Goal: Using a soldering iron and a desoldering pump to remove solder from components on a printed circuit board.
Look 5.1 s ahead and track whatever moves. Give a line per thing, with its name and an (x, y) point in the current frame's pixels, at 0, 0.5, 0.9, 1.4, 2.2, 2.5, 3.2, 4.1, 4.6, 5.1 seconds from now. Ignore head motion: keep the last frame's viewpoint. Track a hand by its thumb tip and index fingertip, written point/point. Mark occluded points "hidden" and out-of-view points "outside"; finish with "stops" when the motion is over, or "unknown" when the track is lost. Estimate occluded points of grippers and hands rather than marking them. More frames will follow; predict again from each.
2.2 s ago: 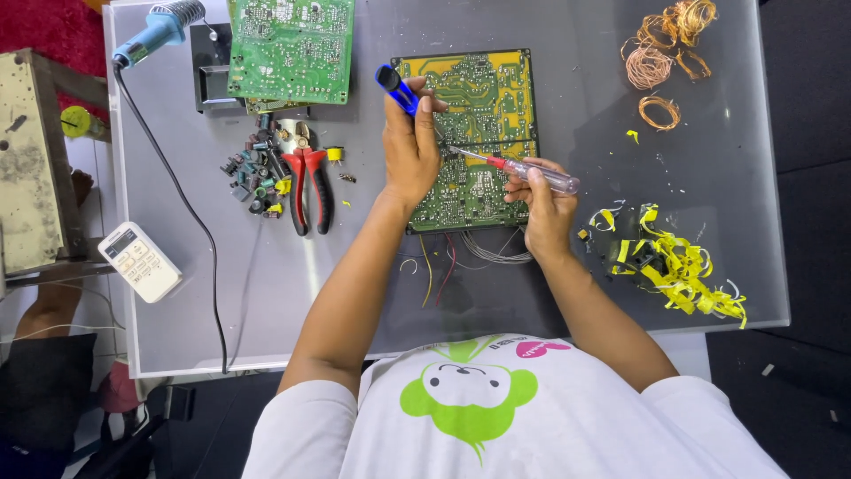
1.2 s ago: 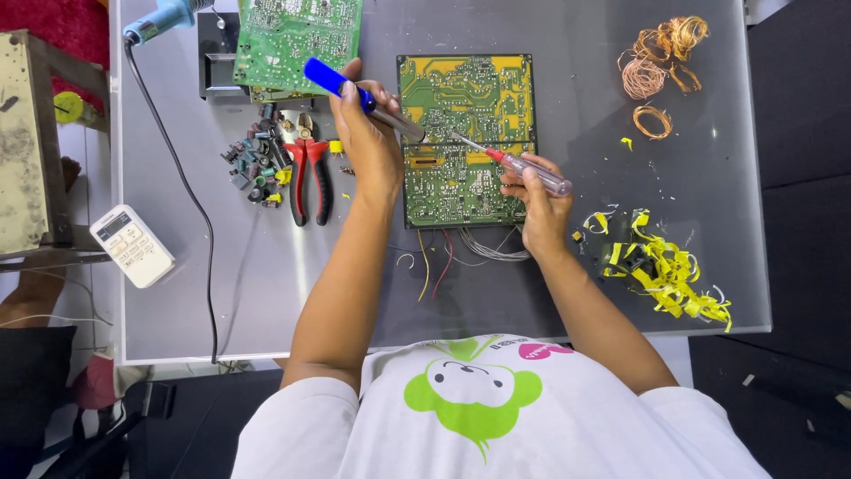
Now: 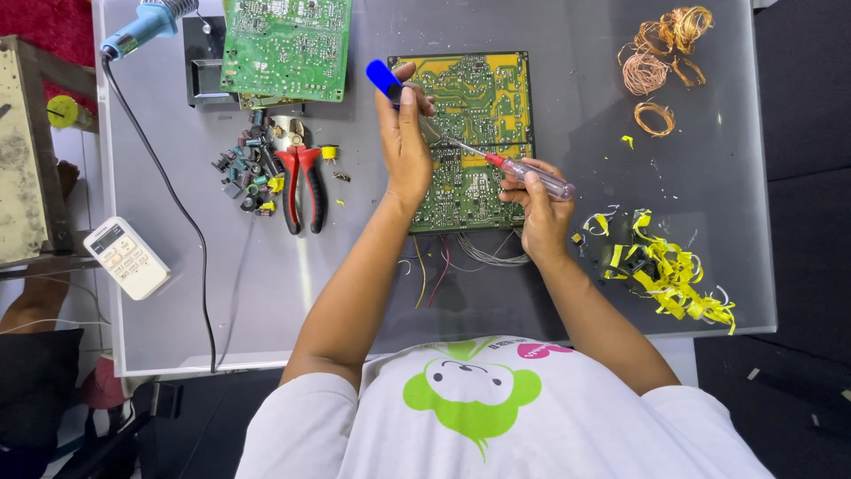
blue and silver desoldering pump: (406, 104) (408, 102) (415, 98) (384, 103) (336, 118) (357, 115) (398, 107) (345, 134) (379, 110) (420, 104)
left hand: (404, 95)/(411, 71) (408, 93)/(417, 70) (425, 95)/(423, 67) (394, 94)/(396, 73) (321, 110)/(334, 90) (348, 106)/(360, 87) (414, 111)/(405, 79) (326, 121)/(339, 105) (379, 105)/(381, 82) (433, 109)/(430, 82)

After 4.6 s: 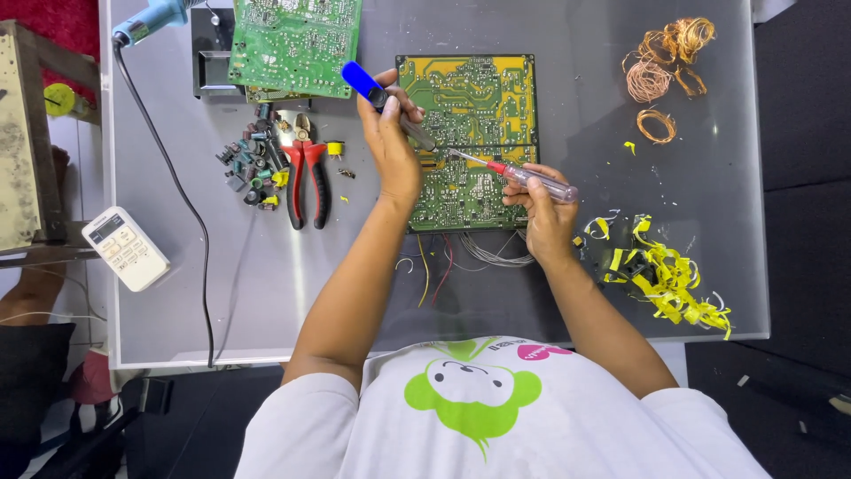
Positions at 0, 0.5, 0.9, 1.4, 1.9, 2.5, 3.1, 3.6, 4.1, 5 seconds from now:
blue and silver desoldering pump: (390, 106) (431, 101) (383, 130) (372, 117) (395, 108) (443, 102) (352, 147) (366, 150) (379, 156) (424, 146)
screwdriver with clear and red handle: (517, 174) (518, 174) (517, 175) (516, 174) (517, 176) (517, 174) (518, 175) (523, 180) (546, 193) (545, 204)
left hand: (391, 101)/(393, 78) (444, 107)/(442, 80) (342, 116)/(404, 131) (354, 95)/(367, 82) (390, 96)/(403, 80) (456, 109)/(451, 71) (316, 122)/(365, 132) (356, 136)/(362, 120) (389, 155)/(376, 125) (435, 144)/(422, 112)
right hand: (531, 179)/(524, 167) (532, 178)/(524, 166) (532, 178)/(527, 165) (529, 180)/(523, 167) (530, 180)/(524, 168) (530, 179)/(524, 167) (532, 178)/(527, 164) (542, 177)/(532, 167) (564, 193)/(557, 184) (556, 205)/(554, 197)

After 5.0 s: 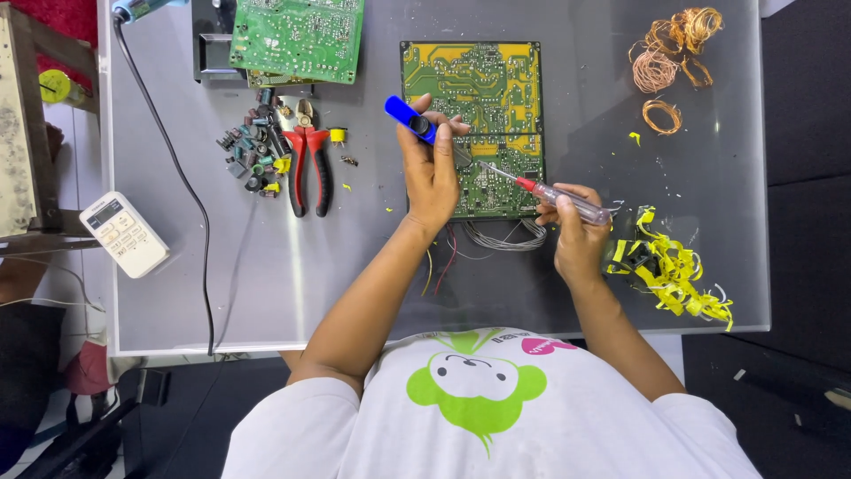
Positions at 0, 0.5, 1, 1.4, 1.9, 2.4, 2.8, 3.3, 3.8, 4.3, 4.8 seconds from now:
blue and silver desoldering pump: (429, 132) (453, 126) (409, 146) (370, 138) (427, 124) (458, 115) (461, 117) (373, 145) (398, 134) (455, 113) (492, 118)
left hand: (441, 130)/(428, 97) (466, 125)/(459, 92) (378, 134)/(436, 154) (361, 121)/(369, 101) (433, 118)/(430, 91) (471, 116)/(470, 88) (476, 124)/(473, 91) (351, 123)/(394, 127) (387, 120)/(392, 93) (462, 106)/(463, 78) (504, 126)/(508, 97)
right hand: (560, 195)/(559, 187) (570, 196)/(567, 189) (568, 194)/(566, 185) (563, 193)/(562, 185) (566, 203)/(560, 193) (572, 203)/(565, 194) (573, 201)/(568, 190) (567, 195)/(565, 186) (564, 205)/(561, 198) (579, 207)/(572, 198) (580, 201)/(575, 190)

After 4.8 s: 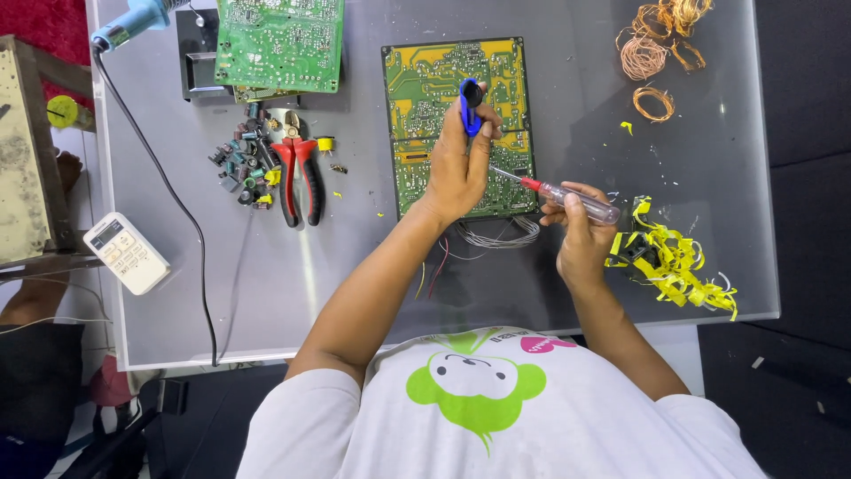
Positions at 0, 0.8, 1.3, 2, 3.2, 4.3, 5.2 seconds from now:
blue and silver desoldering pump: (472, 120) (370, 137) (420, 121) (468, 115) (404, 125) (482, 117) (352, 142)
left hand: (484, 127)/(487, 98) (354, 108)/(364, 91) (416, 113)/(419, 85) (485, 120)/(476, 82) (392, 110)/(398, 87) (495, 122)/(493, 85) (330, 120)/(329, 99)
right hand: (571, 196)/(565, 186) (562, 198)/(557, 190) (570, 202)/(563, 193) (573, 196)/(566, 185) (568, 203)/(561, 194) (569, 195)/(563, 186) (551, 204)/(552, 192)

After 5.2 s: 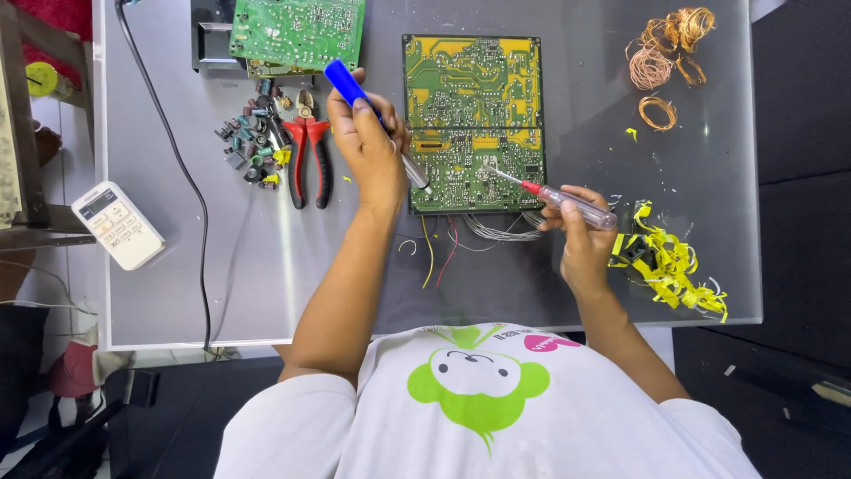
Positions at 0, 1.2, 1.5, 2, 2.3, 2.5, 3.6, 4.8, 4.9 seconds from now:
blue and silver desoldering pump: (378, 122) (380, 157) (382, 160) (366, 169) (365, 170) (364, 170) (368, 162) (436, 145) (433, 143)
screwdriver with clear and red handle: (553, 197) (537, 182) (529, 181) (522, 175) stops
left hand: (358, 98)/(359, 77) (396, 154)/(376, 128) (399, 157)/(379, 133) (351, 159)/(340, 151) (351, 160)/(338, 150) (351, 159)/(337, 148) (372, 157)/(347, 136) (447, 151)/(449, 125) (447, 152)/(447, 124)
right hand: (566, 200)/(566, 189) (557, 178)/(551, 172) (550, 175)/(542, 171) (543, 169)/(534, 166) (545, 169)/(534, 167) (541, 170)/(530, 168) (534, 178)/(529, 169) (541, 177)/(531, 170) (541, 177)/(531, 171)

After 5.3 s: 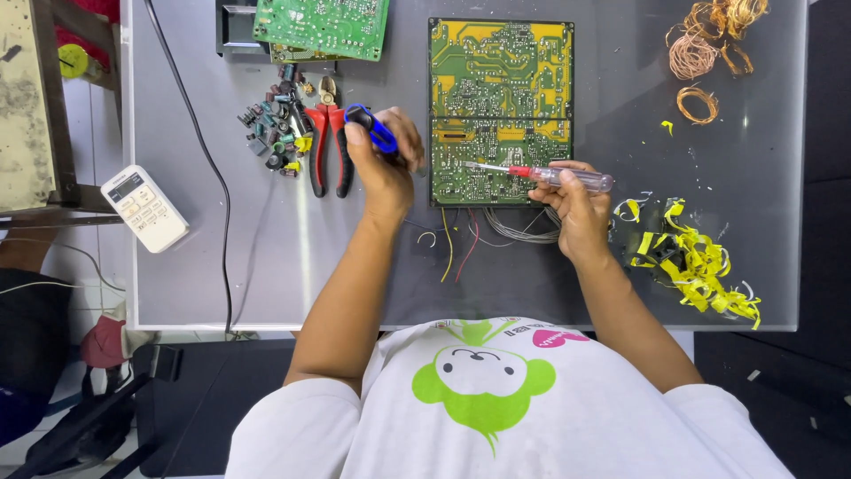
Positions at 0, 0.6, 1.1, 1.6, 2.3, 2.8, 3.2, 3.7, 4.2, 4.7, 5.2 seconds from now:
blue and silver desoldering pump: (383, 138) (380, 120) (409, 119) (426, 115) (447, 118) (479, 127) (421, 121) (368, 120) (395, 115) (415, 115) (464, 123)
left hand: (346, 127)/(410, 156) (367, 103)/(383, 88) (411, 108)/(418, 89) (433, 107)/(438, 88) (460, 117)/(466, 92) (492, 131)/(494, 97) (430, 128)/(450, 112) (358, 105)/(367, 80) (400, 105)/(401, 88) (424, 108)/(427, 91) (477, 124)/(479, 94)

